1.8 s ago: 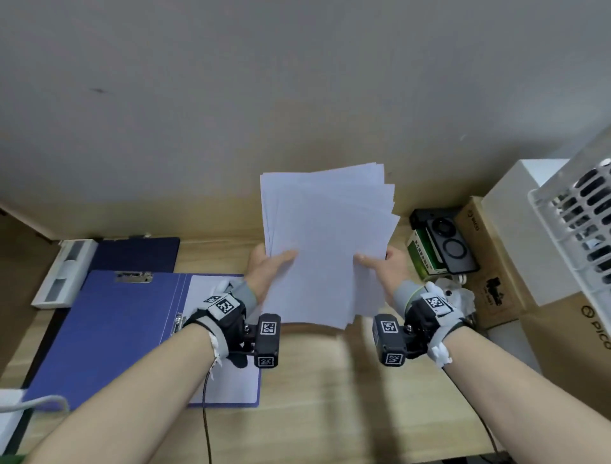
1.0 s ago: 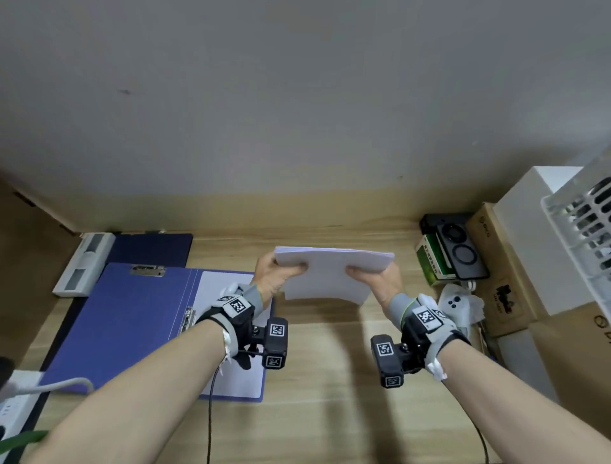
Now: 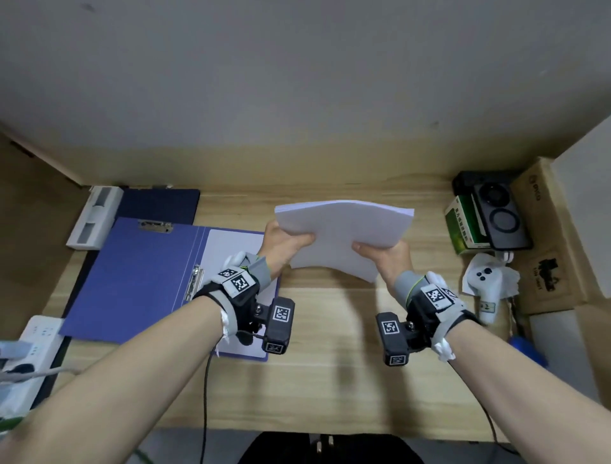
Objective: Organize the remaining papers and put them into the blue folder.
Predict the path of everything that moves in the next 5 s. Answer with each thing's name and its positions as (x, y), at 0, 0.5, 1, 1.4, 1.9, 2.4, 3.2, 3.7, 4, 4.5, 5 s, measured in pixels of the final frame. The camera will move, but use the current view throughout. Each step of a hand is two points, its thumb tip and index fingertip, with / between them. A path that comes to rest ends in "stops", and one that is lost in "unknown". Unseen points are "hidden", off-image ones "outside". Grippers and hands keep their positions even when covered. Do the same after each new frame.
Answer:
stack of white papers: (340, 237) (315, 225) (222, 278) (195, 286) (230, 288) (270, 293) (263, 306) (266, 304) (264, 301) (265, 302) (268, 308)
blue folder with metal clips: (180, 285) (180, 285) (180, 285) (184, 286) (247, 292) (317, 296) (312, 294) (312, 294) (312, 294) (308, 294) (305, 289)
left hand: (315, 237)/(311, 222) (283, 230)/(283, 220) (200, 272)/(204, 267) (172, 282)/(173, 282) (207, 278)/(196, 277) (251, 283)/(232, 285) (220, 284)/(224, 287) (246, 229)/(245, 228) (250, 231)/(252, 209) (258, 229)/(255, 225) (241, 232)/(244, 238)
right hand: (355, 246)/(365, 237) (327, 231)/(336, 223) (246, 269)/(255, 267) (264, 291)/(273, 291) (329, 285)/(336, 286) (395, 282)/(413, 279) (293, 297)/(293, 306) (295, 295)/(298, 302) (295, 294)/(294, 298) (294, 293)/(291, 291) (294, 295)/(299, 304)

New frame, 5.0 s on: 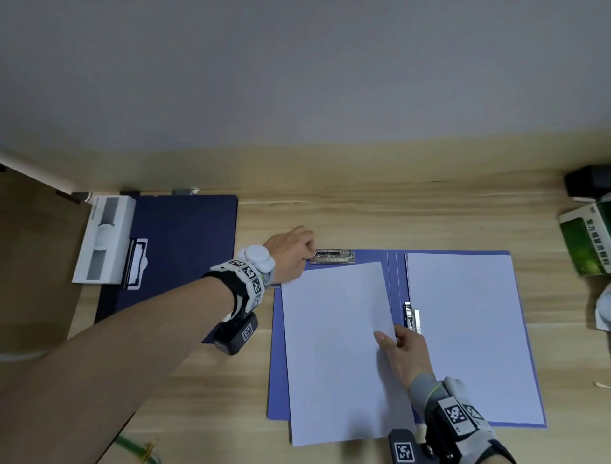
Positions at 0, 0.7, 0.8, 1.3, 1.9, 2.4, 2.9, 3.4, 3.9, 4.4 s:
stack of white papers: (344, 350) (340, 349) (342, 351) (344, 354) (335, 335) stops
left hand: (301, 256)/(305, 262) (321, 243)/(335, 223) (306, 243)/(319, 230) (286, 279)/(281, 294) (282, 294)/(283, 293) (280, 293)/(285, 294) (281, 293)/(280, 291) (292, 266)/(294, 235) (361, 249)/(359, 253) (322, 240)/(323, 244)
right hand: (377, 335)/(381, 344) (376, 334)/(377, 337) (377, 333)/(376, 338) (378, 336)/(384, 343) (372, 324)/(373, 333) (383, 286)/(385, 294) (382, 277)/(386, 288) (384, 277)/(382, 283) (384, 275)/(382, 276) (385, 276)/(381, 276)

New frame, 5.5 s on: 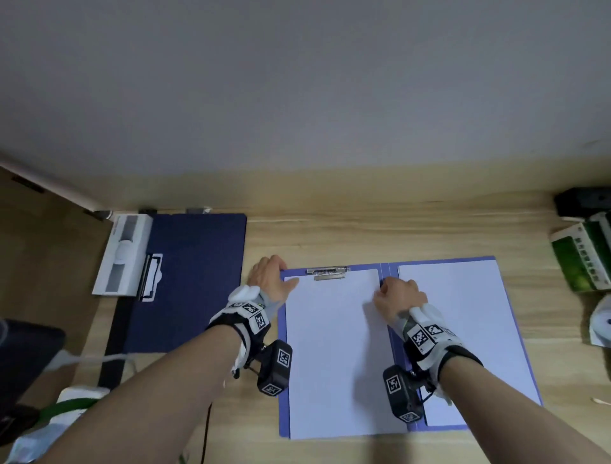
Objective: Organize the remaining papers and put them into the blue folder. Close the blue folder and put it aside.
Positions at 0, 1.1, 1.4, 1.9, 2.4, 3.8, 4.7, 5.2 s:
stack of white papers: (342, 351) (351, 359) (408, 359) hidden hidden hidden hidden hidden
blue folder with metal clips: (401, 344) (408, 351) (437, 346) (458, 323) (423, 329) (214, 280) stops
left hand: (297, 278)/(284, 270) (275, 360)/(295, 366) (383, 336)/(396, 328) (427, 356)/(418, 345) (419, 376)/(386, 359) (155, 311)/(142, 300) (150, 319)/(155, 307) (147, 324)/(145, 315)
right hand: (383, 292)/(383, 296) (372, 372)/(364, 368) (457, 365)/(441, 368) (549, 337)/(535, 334) (487, 356)/(493, 359) (236, 309)/(232, 296) (238, 306)/(252, 287) (243, 311)/(252, 299)

